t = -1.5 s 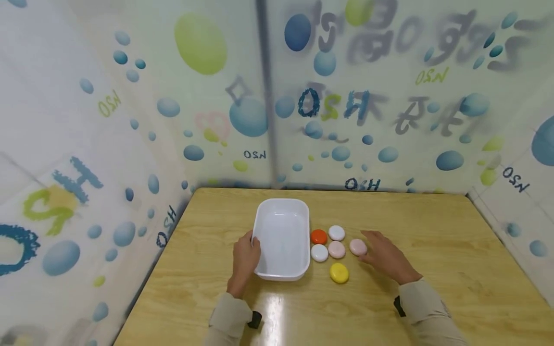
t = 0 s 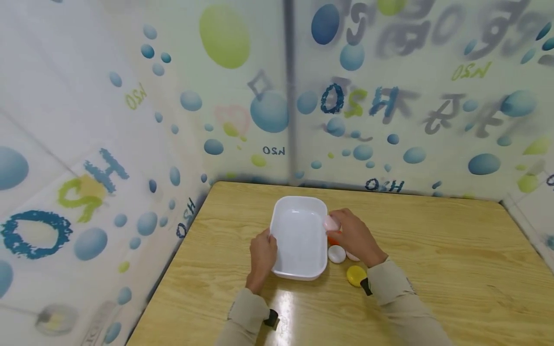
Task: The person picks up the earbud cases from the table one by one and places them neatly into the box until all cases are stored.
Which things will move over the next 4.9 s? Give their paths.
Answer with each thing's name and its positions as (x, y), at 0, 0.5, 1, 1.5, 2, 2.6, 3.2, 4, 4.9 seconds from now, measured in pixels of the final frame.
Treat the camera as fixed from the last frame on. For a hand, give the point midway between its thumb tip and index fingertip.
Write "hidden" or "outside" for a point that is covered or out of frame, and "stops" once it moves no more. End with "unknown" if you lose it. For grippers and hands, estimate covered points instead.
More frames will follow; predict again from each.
pink round earbud case: (331, 224) (309, 226) (296, 231) (290, 238) stops
white round earbud case: (354, 234) (354, 234) (354, 234) (354, 234) (354, 234) (354, 234) (354, 232) (351, 225) (316, 217)
right hand: (324, 224) (301, 226) (291, 232) (284, 236) (293, 227) (341, 224) (348, 233) (346, 225) (309, 217)

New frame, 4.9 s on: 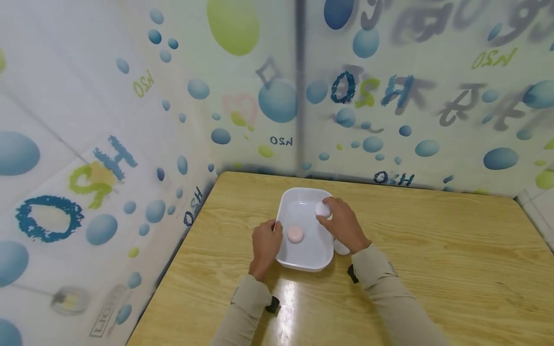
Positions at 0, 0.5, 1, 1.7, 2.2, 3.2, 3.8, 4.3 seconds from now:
white round earbud case: (323, 210) (314, 213) (308, 217) (307, 221) stops
right hand: (316, 210) (308, 214) (303, 218) (301, 220) (311, 211) (339, 238) (336, 249) (334, 247)

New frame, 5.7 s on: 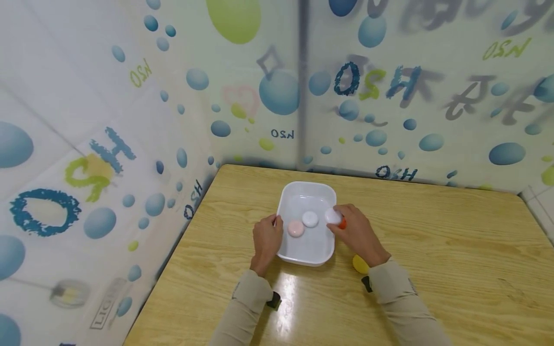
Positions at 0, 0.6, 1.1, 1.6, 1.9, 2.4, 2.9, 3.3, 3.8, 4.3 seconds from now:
white round earbud case: (333, 216) (317, 220) (311, 226) (308, 234) (309, 236) stops
right hand: (327, 217) (311, 222) (305, 229) (301, 236) (300, 236) (312, 218) (333, 211) (336, 216) (335, 222) (335, 223)

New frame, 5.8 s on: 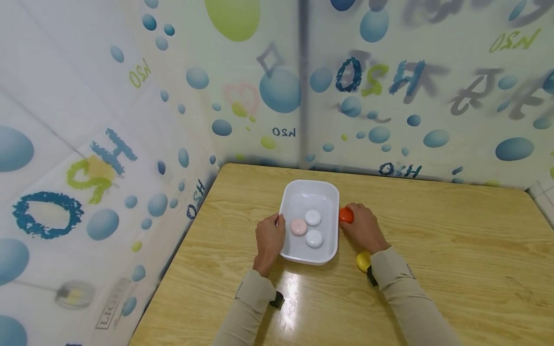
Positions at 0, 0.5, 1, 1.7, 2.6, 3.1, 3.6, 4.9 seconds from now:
orange round earbud case: (346, 215) (347, 211) (348, 206) (342, 200) (325, 197) (318, 199) (314, 199) (324, 205)
right hand: (339, 217) (340, 211) (344, 206) (336, 200) (318, 199) (311, 201) (309, 201) (321, 197)

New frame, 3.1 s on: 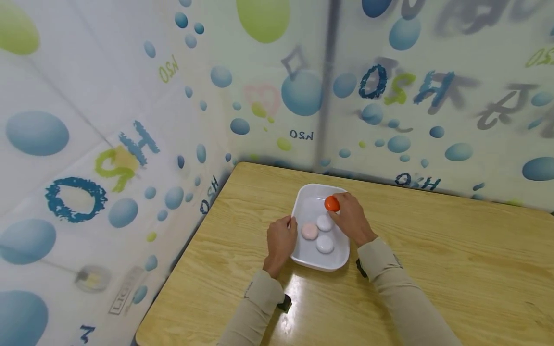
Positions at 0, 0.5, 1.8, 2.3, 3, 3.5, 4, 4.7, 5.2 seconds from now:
pink round earbud case: (375, 249) (375, 249) (375, 249) (375, 249) (375, 249) (377, 246) (375, 245) (368, 228) (356, 221)
right hand: (326, 205) (323, 205) (337, 202) (354, 212) (366, 236) (369, 245) (368, 245) (360, 227) (347, 220)

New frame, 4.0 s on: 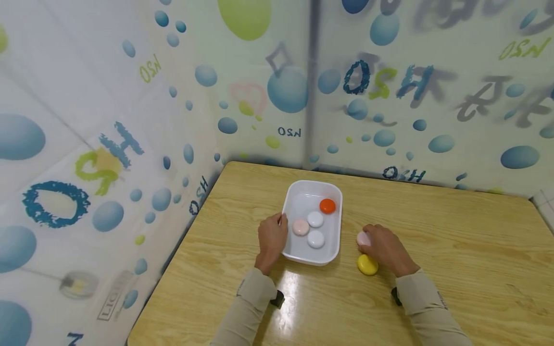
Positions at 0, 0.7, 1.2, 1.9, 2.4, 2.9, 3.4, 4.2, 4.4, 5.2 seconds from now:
pink round earbud case: (364, 238) (356, 222) (343, 215) (325, 217) (316, 221) (308, 226) (303, 232) (299, 241) stops
right hand: (357, 239) (348, 221) (335, 215) (315, 219) (307, 223) (300, 229) (296, 234) (293, 241) (294, 240) (326, 228)

